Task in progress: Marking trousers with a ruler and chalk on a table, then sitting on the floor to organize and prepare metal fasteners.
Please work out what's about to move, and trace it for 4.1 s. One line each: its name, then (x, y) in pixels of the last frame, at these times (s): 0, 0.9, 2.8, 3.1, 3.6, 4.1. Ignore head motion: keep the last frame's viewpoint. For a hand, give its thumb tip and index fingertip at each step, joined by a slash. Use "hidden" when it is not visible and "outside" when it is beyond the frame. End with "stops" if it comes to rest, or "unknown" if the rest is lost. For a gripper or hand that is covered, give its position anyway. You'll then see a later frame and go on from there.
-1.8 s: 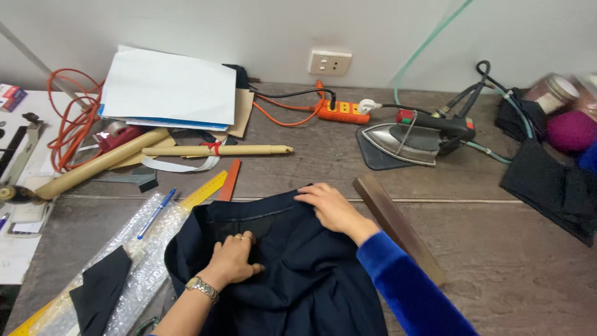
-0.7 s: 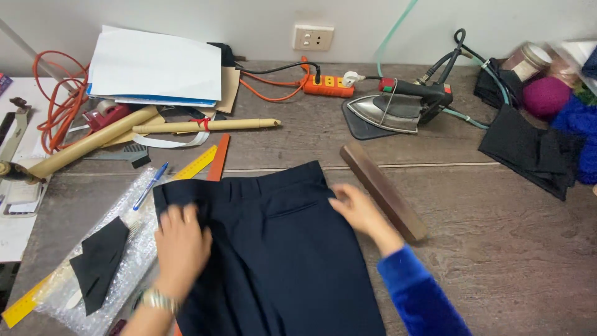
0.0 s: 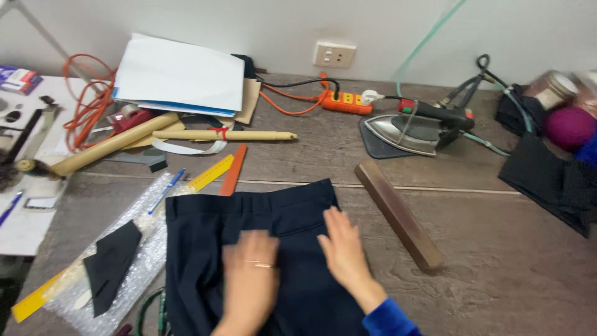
left hand: (270, 269)/(275, 240) (221, 335)/(229, 320) (19, 195)/(11, 188) outside outside (133, 291)/(141, 274)
right hand: (321, 240)/(327, 214) (323, 266)/(336, 238) unknown

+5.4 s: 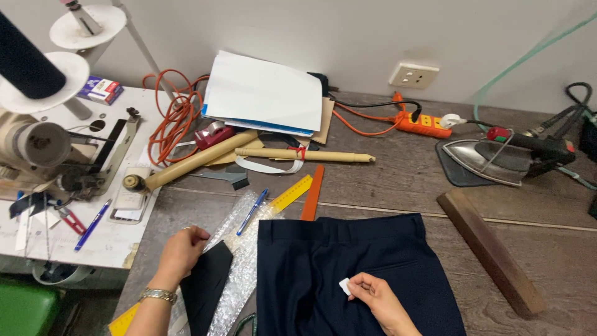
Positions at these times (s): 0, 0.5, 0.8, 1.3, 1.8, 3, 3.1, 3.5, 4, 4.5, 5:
white tailor's chalk: (345, 286) (349, 288) (352, 286) (349, 287) (307, 333) (430, 231) (424, 229) (400, 228) (403, 226) (399, 223) (396, 223)
yellow ruler: (213, 252) (216, 257) (219, 252) (211, 219) (203, 179) (263, 228) (255, 229) (296, 257) (294, 256) (293, 256) (286, 258)
left hand: (201, 245)/(205, 240) (154, 319)/(157, 306) (156, 323)/(148, 320) unknown
right hand: (349, 286)/(344, 291) (353, 287)/(348, 293) (356, 288)/(350, 291) (353, 288)/(347, 290) (319, 325)/(323, 329) (432, 236)/(433, 223) (422, 235)/(422, 221) (400, 230)/(400, 229) (403, 228)/(402, 228) (401, 226)/(400, 224) (397, 224)/(396, 223)

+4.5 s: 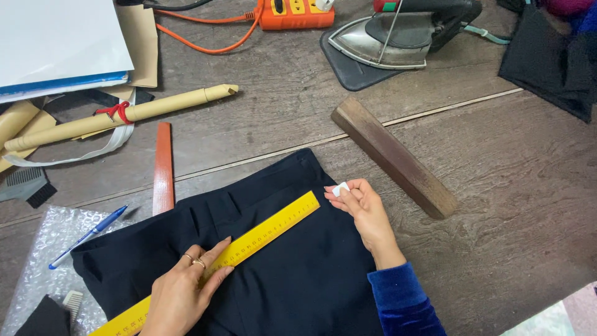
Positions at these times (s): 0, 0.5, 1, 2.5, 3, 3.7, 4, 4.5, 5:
white tailor's chalk: (340, 189) (336, 190) (270, 272) (286, 237) (277, 238) (316, 265) (314, 251) (248, 198) (186, 247)
yellow ruler: (205, 271) (195, 276) (166, 302) (161, 303) (156, 305) (171, 303) (111, 283) (104, 210) (49, 221)
left hand: (226, 272)/(223, 243) (225, 271)/(223, 243) (221, 270)/(220, 245) (216, 278)/(215, 251) (209, 279)/(208, 253) (226, 280)/(226, 253) (167, 254)/(154, 224) (168, 189)/(165, 157) (191, 257)/(197, 247)
right hand: (342, 192)/(341, 189) (338, 191)/(337, 189) (271, 275)/(268, 267) (288, 245)/(288, 240) (280, 247)/(278, 243) (318, 275)/(319, 274) (317, 260)/(319, 249) (254, 206)/(255, 196) (199, 259)/(204, 249)

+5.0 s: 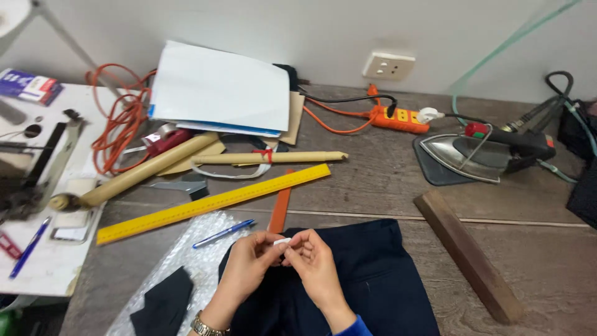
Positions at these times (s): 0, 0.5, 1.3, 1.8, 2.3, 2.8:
navy trousers: (331, 280) (331, 280) (331, 280) (331, 280) (331, 280) (313, 281)
white tailor's chalk: (282, 242) (98, 268) (89, 264) stops
left hand: (282, 250)/(284, 245) (99, 272)/(98, 267) (289, 251)/(292, 240) (299, 238)/(300, 223) (351, 275)/(344, 275) (357, 287)/(352, 288)
right hand: (286, 253)/(290, 247) (342, 305)/(338, 300) (379, 306)/(373, 304) (395, 300)/(389, 298) (393, 292)/(387, 290) (376, 290)/(373, 286)

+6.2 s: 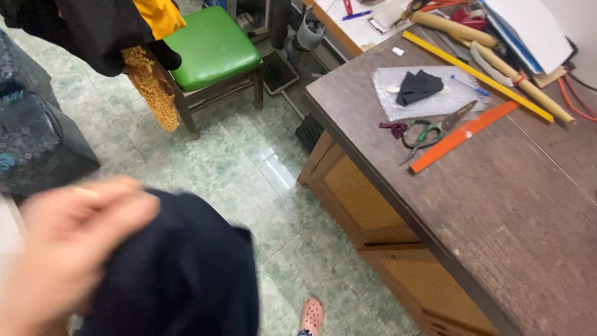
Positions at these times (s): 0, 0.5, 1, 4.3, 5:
navy trousers: (173, 266) (261, 239) (264, 236) (217, 308) (245, 274)
flat brown block with round disc: hidden hidden hidden (319, 188) (275, 233)
left hand: (135, 217)/(137, 215) (244, 229)/(245, 231) (251, 246)/(250, 250) (190, 326)/(195, 332) (236, 290)/(235, 296)

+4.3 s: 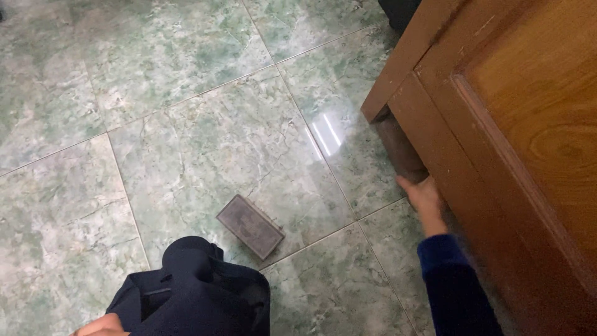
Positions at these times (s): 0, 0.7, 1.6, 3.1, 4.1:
navy trousers: (191, 294) (188, 321) (82, 334) (187, 294) (151, 289)
small box of metal fasteners: (250, 231) (250, 231) (260, 218) (265, 222) (265, 222)
dark rectangular box lid: (250, 226) (250, 226) (251, 214) (312, 159) (307, 172)
flat brown block with round disc: (403, 151) (302, 214) (322, 230) stops
left hand: (137, 315)/(144, 326) outside (10, 288)/(32, 283) (236, 273)/(237, 258) (173, 290)/(189, 265)
right hand: (391, 178)/(423, 163) (298, 261)/(331, 212) (262, 233)/(280, 203) (305, 181)/(330, 157) (246, 225)/(259, 222)

